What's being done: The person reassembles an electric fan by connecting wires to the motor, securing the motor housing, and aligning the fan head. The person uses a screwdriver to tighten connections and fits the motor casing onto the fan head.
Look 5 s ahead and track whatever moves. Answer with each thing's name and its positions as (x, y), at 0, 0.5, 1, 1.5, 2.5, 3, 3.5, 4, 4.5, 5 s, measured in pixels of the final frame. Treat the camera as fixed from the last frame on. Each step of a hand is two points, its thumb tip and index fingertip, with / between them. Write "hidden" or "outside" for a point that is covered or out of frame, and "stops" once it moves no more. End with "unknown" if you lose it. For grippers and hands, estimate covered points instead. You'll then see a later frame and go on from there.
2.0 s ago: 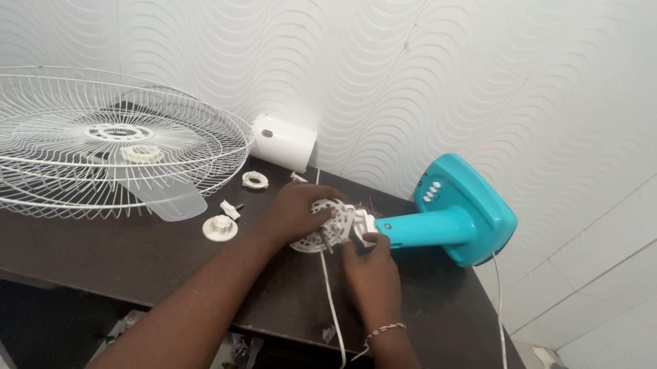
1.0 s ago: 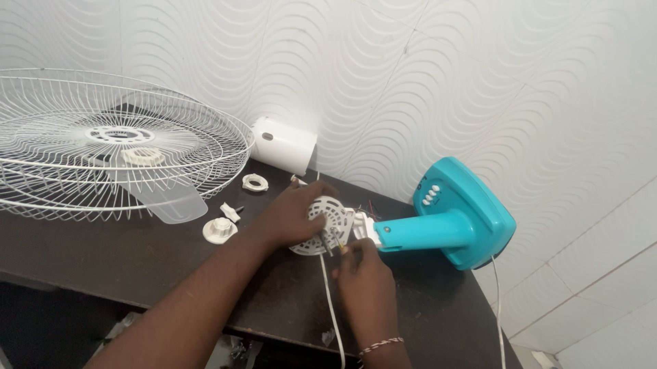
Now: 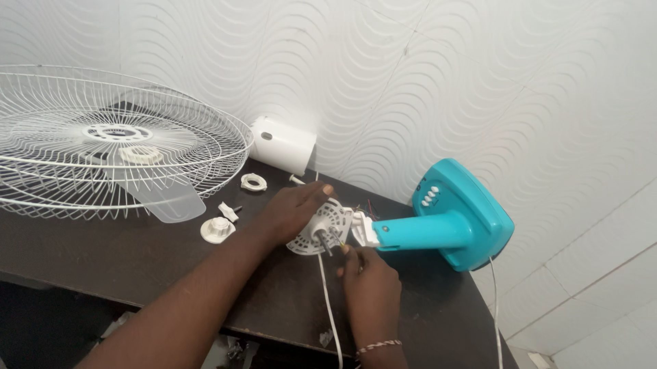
yellow-handled screwdriver: (347, 252) (352, 255) (346, 257) (345, 258) (346, 259) (345, 254) (346, 255) (343, 255) (341, 254) (345, 237)
right hand: (347, 251)/(347, 265) (345, 253)/(355, 257) (341, 262)/(360, 257) (354, 256)/(351, 261) (340, 262)/(354, 258) (348, 255)/(344, 263) (345, 253)/(347, 258) (339, 252)/(349, 251) (342, 245)/(338, 250) (342, 235)/(349, 240)

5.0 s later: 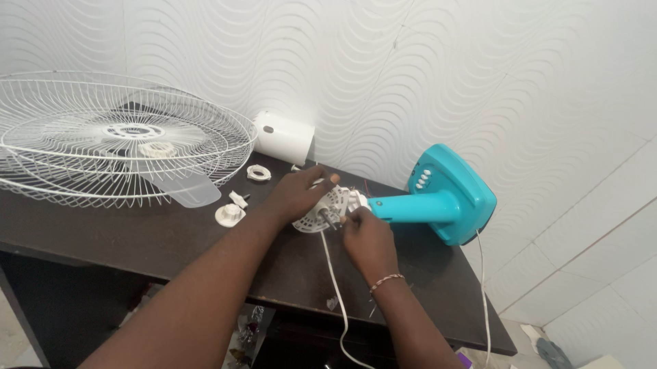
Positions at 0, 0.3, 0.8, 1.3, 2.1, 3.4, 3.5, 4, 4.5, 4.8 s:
yellow-handled screwdriver: (347, 220) (346, 225) (344, 225) (344, 226) (347, 236) (349, 225) (348, 225) (342, 226) (346, 218) (340, 217)
left hand: (335, 180)/(328, 182) (333, 177)/(328, 177) (329, 175)/(325, 173) (325, 176)/(327, 176) (322, 179)/(326, 181) (314, 201)/(315, 178) stops
right hand: (344, 218)/(351, 223) (341, 222)/(340, 233) (343, 225)/(346, 221) (341, 223)/(342, 224) (347, 233)/(350, 229) (344, 228)/(351, 215) (344, 227)/(350, 215) (343, 222)/(346, 219) (342, 219)/(347, 214) (340, 217)/(343, 223)

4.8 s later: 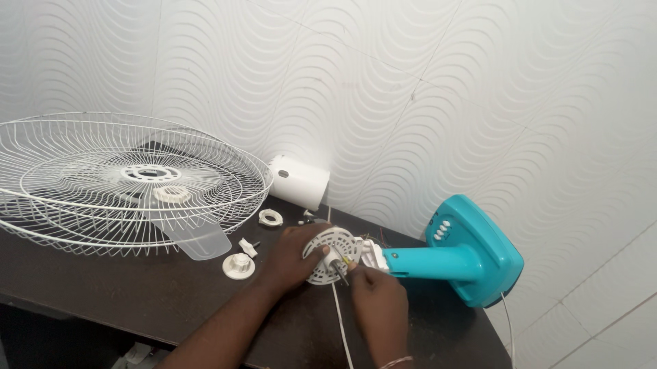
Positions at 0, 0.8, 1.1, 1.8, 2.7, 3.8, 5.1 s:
yellow-handled screwdriver: (353, 266) (353, 267) (359, 272) (356, 269) (357, 268) (369, 294) (369, 294)
left hand: (326, 249)/(327, 225) (325, 249)/(328, 226) (326, 249)/(328, 227) (326, 250)/(328, 227) (326, 249)/(328, 226) (322, 250)/(318, 222) (360, 241)/(350, 232)
right hand: (353, 267)/(356, 273) (356, 270)/(351, 285) (352, 272)/(363, 272) (361, 261)/(361, 268) (361, 265)/(357, 280) (397, 277)/(398, 272) (386, 236)/(390, 232)

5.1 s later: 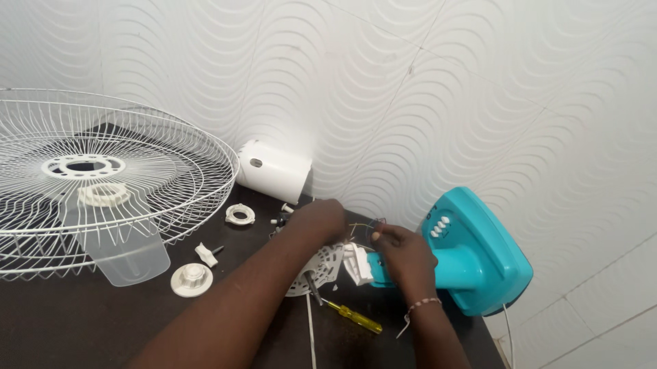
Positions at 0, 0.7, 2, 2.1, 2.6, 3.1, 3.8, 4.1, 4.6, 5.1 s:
bunch of thin fan wires: (362, 231) (370, 229) (363, 232) (362, 233) (360, 230) (365, 232) (360, 228) (358, 228) (362, 218) (358, 221)
left hand: (343, 241)/(334, 230) (345, 221)/(343, 214) (342, 227)/(346, 223) (345, 231)/(344, 225) (340, 239)/(344, 233) (359, 245)/(362, 233) (355, 234)/(358, 227) (353, 227)/(349, 223) (349, 239)/(341, 230) (346, 231)/(348, 224)
right hand: (374, 235)/(379, 229) (411, 223)/(401, 223) (407, 236)/(393, 230) (393, 242)/(381, 239) (368, 239)/(373, 237) (358, 243)/(367, 236) (354, 244)/(358, 234) (354, 241)/(358, 237) (369, 226)/(368, 215) (363, 224)/(364, 212)

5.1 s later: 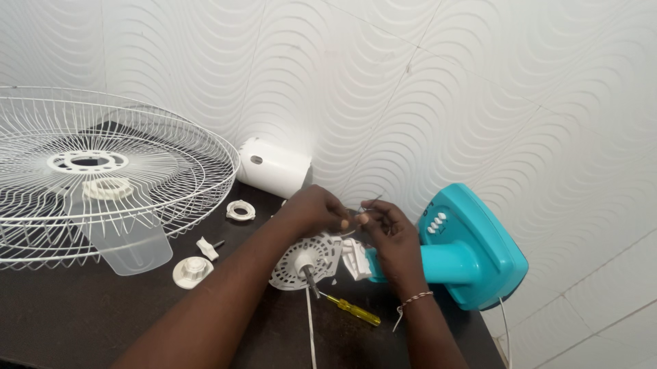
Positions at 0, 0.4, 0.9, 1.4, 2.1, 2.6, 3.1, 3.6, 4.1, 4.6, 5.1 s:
left hand: (345, 226)/(347, 219) (343, 211)/(344, 202) (351, 209)/(347, 202) (353, 217)/(349, 211) (354, 216)/(348, 208) (351, 216)/(348, 201) (350, 220)/(344, 212) (345, 222)/(345, 214) stops
right hand: (362, 217)/(363, 206) (349, 221)/(349, 211) (352, 217)/(353, 209) (362, 211)/(360, 206) (355, 214)/(354, 205) (357, 215)/(355, 217) (355, 215)/(352, 215) (356, 219)/(354, 215) (355, 218)/(354, 219) (355, 214)/(357, 217) (361, 218)/(363, 214)

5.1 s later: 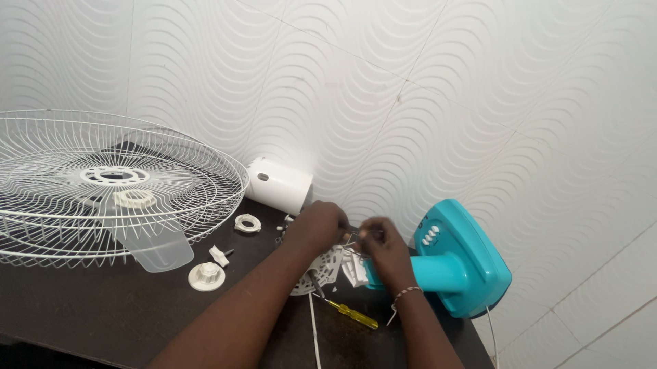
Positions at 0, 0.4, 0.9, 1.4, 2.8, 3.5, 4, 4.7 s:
right hand: (362, 233)/(364, 229) (355, 237)/(358, 234) (359, 236)/(360, 237) (385, 224)/(370, 225) (358, 232)/(350, 233) (355, 228)/(352, 234) (362, 229)/(359, 224) (358, 230)/(358, 225)

